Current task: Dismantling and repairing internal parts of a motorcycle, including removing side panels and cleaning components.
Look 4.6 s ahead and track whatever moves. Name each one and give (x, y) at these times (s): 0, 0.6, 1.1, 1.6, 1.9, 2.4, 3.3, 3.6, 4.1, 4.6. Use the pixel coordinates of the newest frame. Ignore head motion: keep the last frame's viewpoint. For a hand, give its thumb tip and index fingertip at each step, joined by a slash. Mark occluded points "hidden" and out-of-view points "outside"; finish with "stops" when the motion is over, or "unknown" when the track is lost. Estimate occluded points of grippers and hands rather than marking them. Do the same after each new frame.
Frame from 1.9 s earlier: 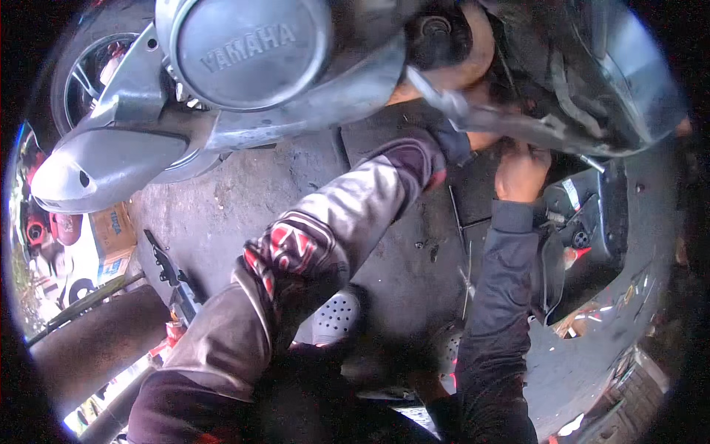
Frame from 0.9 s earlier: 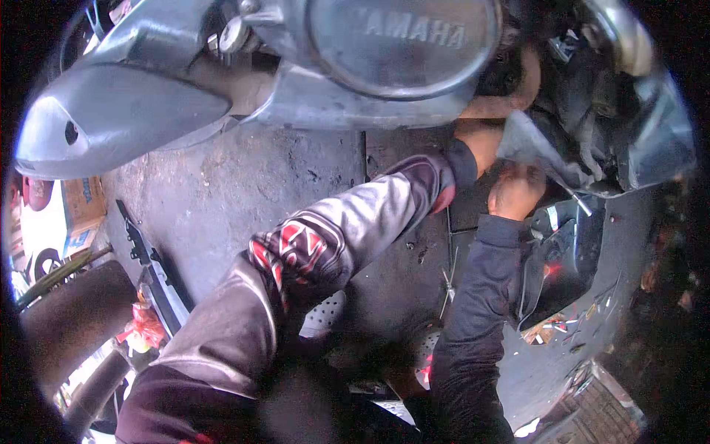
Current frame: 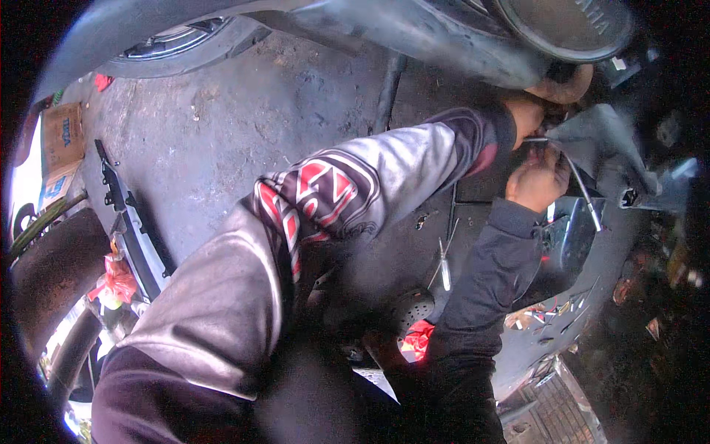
Y-shaped metal socket wrench: (554, 142) (552, 137) (552, 137) (558, 147) (551, 133) (559, 143) (547, 152) (545, 150) (529, 186) (508, 223)
left hand: (533, 122)/(543, 116) (543, 127)/(557, 113) (539, 127)/(547, 117) (535, 125)/(545, 121) (521, 125)/(533, 116) (554, 110)/(561, 113) (571, 115)/(577, 110) (572, 106)/(579, 112) (541, 129)/(540, 129) (524, 166)/(530, 147)
right hand: (552, 147)/(555, 141) (548, 150)/(554, 144) (540, 143)/(544, 138) (549, 147)/(553, 142) (546, 146)/(552, 142) (557, 146)/(557, 143) (563, 155)/(558, 150) (553, 151)/(548, 150) (537, 190)/(534, 179) (507, 225)/(507, 211)

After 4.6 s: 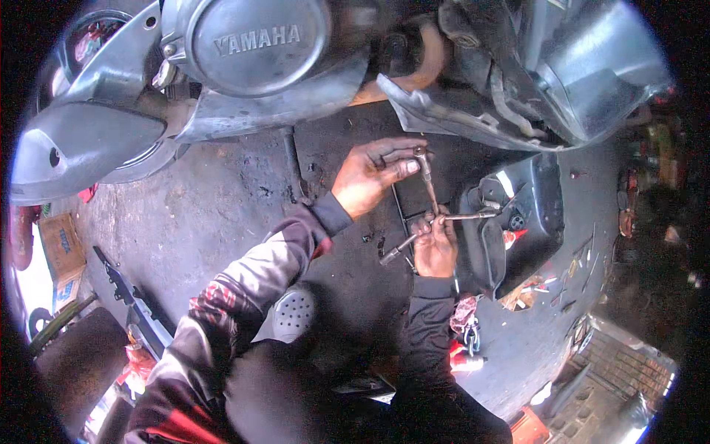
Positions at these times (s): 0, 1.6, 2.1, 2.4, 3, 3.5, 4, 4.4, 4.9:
Y-shaped metal socket wrench: (437, 218) (424, 210) (414, 181) (416, 162) (424, 125) (425, 118) (431, 114) (439, 123) (423, 118)
long dark plastic side panel: (472, 124) (447, 192) (471, 187) (483, 186) (464, 182) (452, 172) (436, 145) (457, 142) (459, 123)
left hand: (417, 165)/(422, 145) (391, 219)/(360, 224) (393, 209)/(384, 215) (410, 203)/(401, 209) (367, 167)/(375, 184) (372, 123)/(386, 156) (158, 198)/(303, 209) (315, 107)/(380, 149) (370, 163)/(372, 157)
right hand: (446, 220)/(442, 208) (418, 214)/(414, 204) (417, 182)/(412, 172) (418, 162)/(415, 151) (417, 129)/(417, 125) (418, 119)/(421, 116) (422, 118)/(422, 116) (423, 125)/(423, 124) (424, 120)/(423, 109)

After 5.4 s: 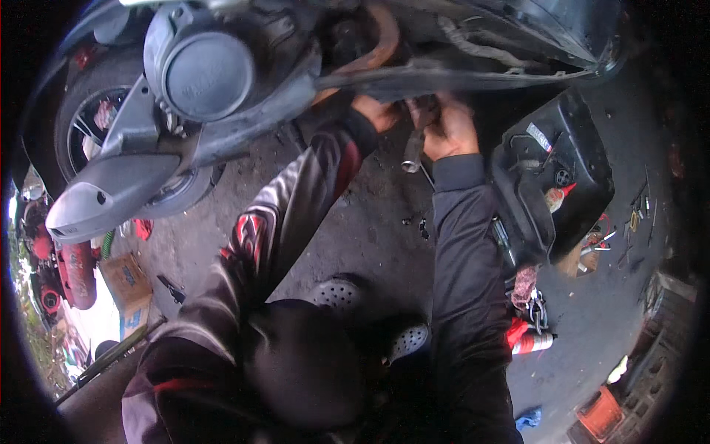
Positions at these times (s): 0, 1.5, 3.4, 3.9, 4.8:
Y-shaped metal socket wrench: (426, 104) (431, 97) (454, 109) (448, 99) (442, 97)
left hand: (396, 92)/(401, 85) (406, 103)/(412, 89) (409, 90)/(415, 78) (410, 93)/(419, 82) (411, 97)/(415, 80)
right hand: (434, 89)/(425, 81) (424, 105)/(441, 93) (451, 121)/(458, 123) (461, 106)/(449, 107) (435, 109)/(446, 105)

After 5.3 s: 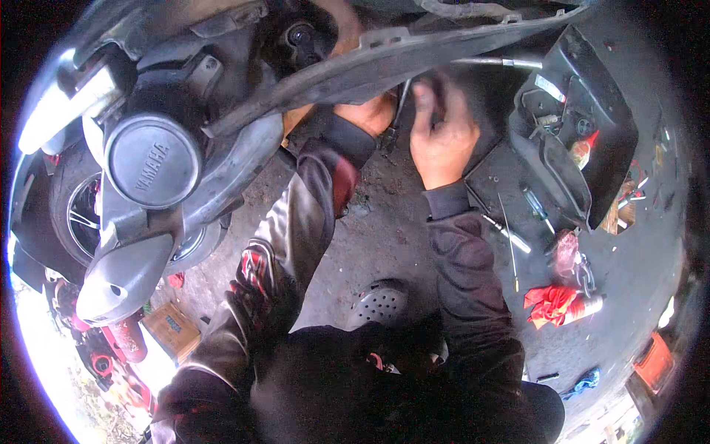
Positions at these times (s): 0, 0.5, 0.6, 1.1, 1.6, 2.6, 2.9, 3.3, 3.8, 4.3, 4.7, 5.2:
Y-shaped metal socket wrench: (417, 67) (438, 75) (432, 72) (419, 77) (473, 181) (498, 216) (494, 220) (507, 224) (548, 197) (459, 85) (439, 64) (431, 56)
long dark plastic side panel: (388, 60) (388, 60) (388, 60) (388, 60) (388, 60) (388, 60) (388, 60) (388, 60) (490, 108) (485, 106) (502, 95) (500, 95)
left hand: (392, 69)/(392, 56) (404, 102)/(408, 66) (397, 73)/(401, 62) (385, 72)/(390, 59) (435, 201)/(434, 192) (407, 185)/(409, 170) (399, 187)/(402, 169) (305, 256)/(177, 171) (420, 277)/(431, 259) (424, 288)/(438, 268) (422, 282)/(439, 267) (421, 287)/(432, 267)
right hand: (436, 87)/(439, 92) (441, 90)/(452, 92) (428, 83)/(433, 82) (437, 78)/(421, 70) (475, 168)/(468, 177) (494, 207)/(494, 214) (488, 217)/(485, 210) (520, 223)/(505, 209) (562, 188)/(534, 169) (457, 72)/(445, 71) (432, 54)/(424, 52) (425, 40)/(413, 45)

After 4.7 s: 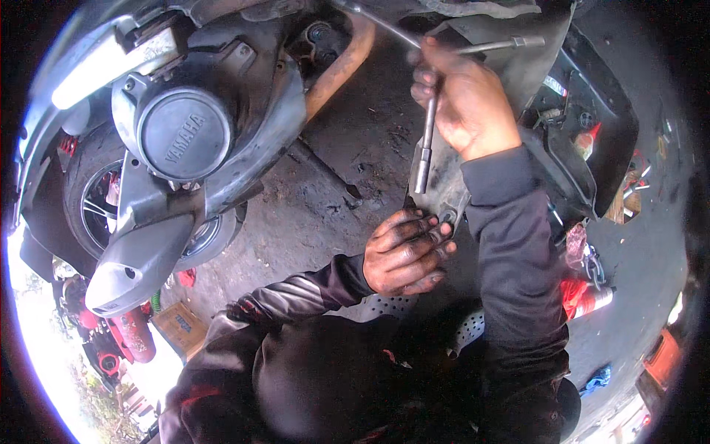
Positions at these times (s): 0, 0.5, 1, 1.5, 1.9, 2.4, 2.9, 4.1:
Y-shaped metal socket wrench: (437, 53) (430, 47) (423, 61) (418, 60) (418, 62) (427, 51) (446, 65) (532, 191)
long dark plastic side panel: (499, 83) (501, 84) (516, 69) (512, 67) (511, 63) (510, 74) (504, 88) (416, 32)
left hand: (433, 264)/(448, 246) (432, 265)/(442, 243) (440, 179)/(406, 141) (387, 157)/(404, 146) (419, 182)/(426, 172) (411, 171)/(416, 166) (414, 173)/(419, 168) (308, 45)/(242, 27)
right hand: (430, 44)/(423, 44) (423, 33)/(412, 38) (423, 47)/(412, 50) (412, 49)/(416, 56) (415, 53)/(420, 58) (422, 39)/(419, 47) (442, 54)/(436, 58) (541, 179)/(536, 182)

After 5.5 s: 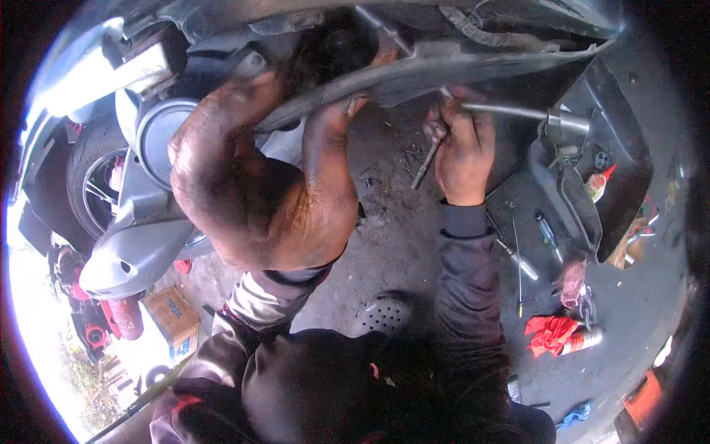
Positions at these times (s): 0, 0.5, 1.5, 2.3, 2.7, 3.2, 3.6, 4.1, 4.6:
Y-shaped metal socket wrench: (455, 104) (444, 92) (451, 83) (459, 88) (456, 88) (451, 86) (449, 88) (448, 93) (444, 102)
long dark plastic side panel: (427, 73) (409, 53) (429, 63) stops
left hand: (328, 107)/(232, 87) (301, 86)/(194, 73) (413, 90)/(423, 73) (413, 80)/(421, 77) (417, 96)/(427, 93) (421, 93)/(428, 72) (407, 95)/(418, 84) (406, 67)/(414, 55) (388, 71)/(402, 61)
right hand: (452, 107)/(450, 91) (451, 95)/(448, 79) (503, 73)/(451, 61) (466, 105)/(455, 106) (464, 101)/(462, 103) (470, 120)/(486, 105) (487, 104)/(471, 117) (455, 117)/(473, 99) (459, 110)/(477, 97)

